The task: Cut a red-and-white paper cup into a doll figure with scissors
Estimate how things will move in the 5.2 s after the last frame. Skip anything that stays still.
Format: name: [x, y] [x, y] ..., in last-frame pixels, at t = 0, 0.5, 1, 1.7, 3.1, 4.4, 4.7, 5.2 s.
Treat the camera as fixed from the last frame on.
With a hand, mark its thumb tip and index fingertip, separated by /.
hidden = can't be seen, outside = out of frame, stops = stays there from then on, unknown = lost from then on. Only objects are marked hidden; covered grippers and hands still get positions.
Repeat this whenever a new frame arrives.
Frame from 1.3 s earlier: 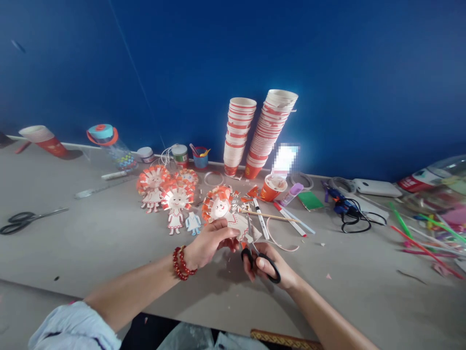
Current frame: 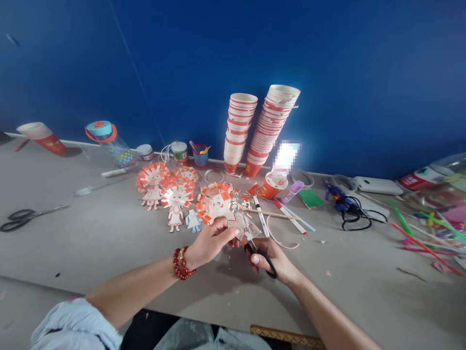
red-and-white paper cup doll: [226, 212] [227, 209] [226, 211] [226, 220] [239, 222] [249, 264] [254, 268] [254, 267]
black-handled scissors with orange accent: [253, 249] [254, 249] [253, 248] [257, 249] [264, 242] [266, 266] stops
left hand: [238, 229]/[237, 239] [238, 228]/[236, 238] [238, 228]/[239, 238] [244, 230]/[247, 243] [249, 251]/[252, 257] [248, 236]/[243, 242] stops
right hand: [252, 257]/[254, 265] [253, 258]/[256, 265] [253, 258]/[254, 263] [256, 255]/[249, 260] [257, 246]/[261, 253] [263, 264]/[251, 263] [263, 263]/[246, 258] [263, 262]/[248, 255]

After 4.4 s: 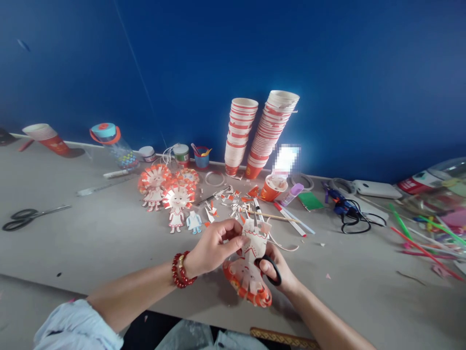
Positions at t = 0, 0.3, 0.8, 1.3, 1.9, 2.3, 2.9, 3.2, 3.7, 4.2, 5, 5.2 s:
red-and-white paper cup doll: [249, 264] [254, 268] [254, 268] [255, 271] [258, 277] [256, 278] [254, 277] [254, 277] [254, 276] [249, 264] [233, 268] [231, 268]
black-handled scissors with orange accent: [266, 266] [268, 268] [269, 268] [271, 268] [275, 271] [276, 273] [275, 275] [274, 274] [274, 273] [264, 265] [260, 260] [259, 260]
left hand: [249, 237]/[244, 243] [250, 238]/[247, 244] [250, 238]/[244, 244] [252, 239]/[243, 243] [253, 241]/[248, 243] [253, 240]/[246, 243] [253, 241]/[242, 245] [254, 241]/[241, 244] [253, 241]/[240, 243] [247, 234]/[241, 240] [241, 233]/[236, 244] [242, 233]/[233, 244]
right hand: [263, 264]/[251, 264] [263, 263]/[247, 259] [263, 262]/[248, 257] [264, 260]/[252, 254] [265, 264]/[253, 260] [264, 264]/[252, 259] [264, 264]/[251, 264] [263, 264]/[250, 267] [263, 265]/[249, 267] [257, 265]/[252, 268] [254, 267]/[253, 271] [253, 267]/[253, 273]

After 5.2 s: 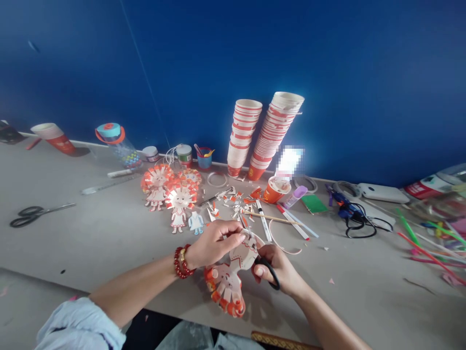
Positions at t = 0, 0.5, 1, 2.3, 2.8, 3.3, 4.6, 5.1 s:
red-and-white paper cup doll: [233, 270] [230, 270] [226, 269] [216, 259] [215, 259] [218, 253] [225, 208] [224, 209]
black-handled scissors with orange accent: [261, 262] [259, 258] [258, 256] [255, 254] [256, 254] [257, 250] [266, 250] [265, 249]
left hand: [244, 235]/[236, 245] [243, 234]/[235, 244] [242, 232]/[235, 241] [240, 241]/[237, 246] [239, 242]/[241, 245] [239, 231]/[241, 229] [248, 222]/[244, 235] [248, 222]/[238, 237]
right hand: [256, 270]/[255, 275] [255, 268]/[258, 272] [254, 267]/[263, 269] [248, 266]/[260, 268] [251, 265]/[266, 266] [250, 259]/[268, 263] [263, 259]/[259, 263] [262, 257]/[257, 262]

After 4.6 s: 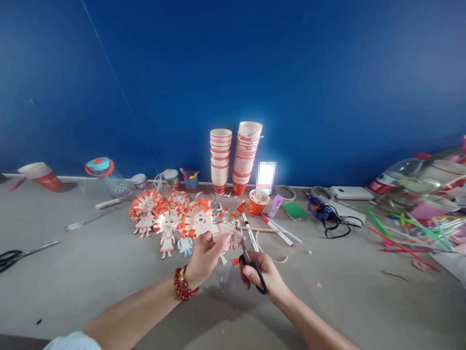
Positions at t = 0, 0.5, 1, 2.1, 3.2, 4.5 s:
red-and-white paper cup doll: [208, 225] [208, 226] [207, 226] [214, 210] [227, 205] [236, 205]
left hand: [229, 235]/[228, 248] [229, 235]/[222, 251] [230, 234]/[220, 251] [229, 228]/[218, 239] [225, 225]/[225, 225] [225, 224]/[227, 224]

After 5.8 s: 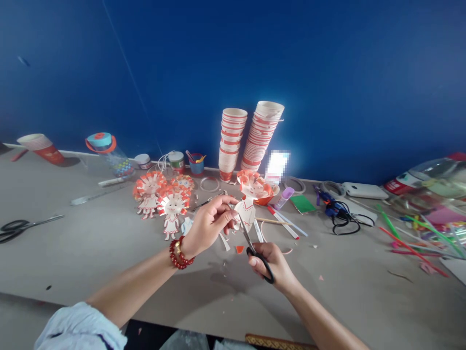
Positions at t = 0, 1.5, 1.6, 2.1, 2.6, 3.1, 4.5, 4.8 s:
red-and-white paper cup doll: [250, 198] [242, 193] [243, 192] [241, 193] [239, 194] [233, 204] [232, 220] [234, 221]
left hand: [236, 212]/[238, 204] [240, 217]/[237, 216] [240, 217]/[237, 216] [239, 217]/[236, 217] [240, 218]/[237, 217] [244, 224]/[243, 225] [251, 233]/[251, 246] [253, 234]/[251, 252]
right hand: [248, 259]/[258, 266] [257, 256]/[258, 270] [257, 256]/[258, 270] [255, 254]/[259, 266] [253, 254]/[259, 264] [257, 257]/[257, 265] [259, 258]/[253, 263] [259, 256]/[250, 262]

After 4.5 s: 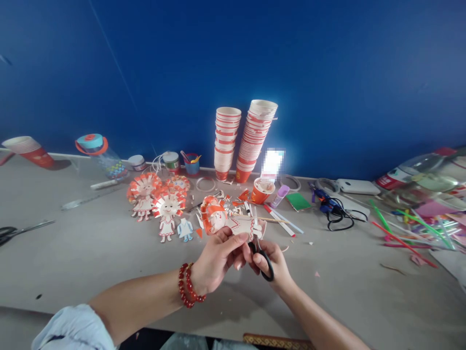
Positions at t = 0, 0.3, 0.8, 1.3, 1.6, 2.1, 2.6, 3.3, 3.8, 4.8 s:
red-and-white paper cup doll: [228, 221] [229, 222] [229, 220] [226, 215] [226, 204] [234, 192] [236, 194] stops
left hand: [247, 233]/[247, 246] [248, 234]/[247, 252] [247, 233]/[247, 247] [245, 230]/[242, 238] [238, 221]/[233, 231] [232, 214]/[231, 219] [233, 216]/[233, 222] stops
right hand: [255, 258]/[250, 263] [255, 256]/[247, 261] [254, 255]/[248, 262] [252, 251]/[253, 262] [250, 250]/[255, 262] [247, 256]/[252, 266] [249, 254]/[254, 265] [249, 256]/[253, 263] stops

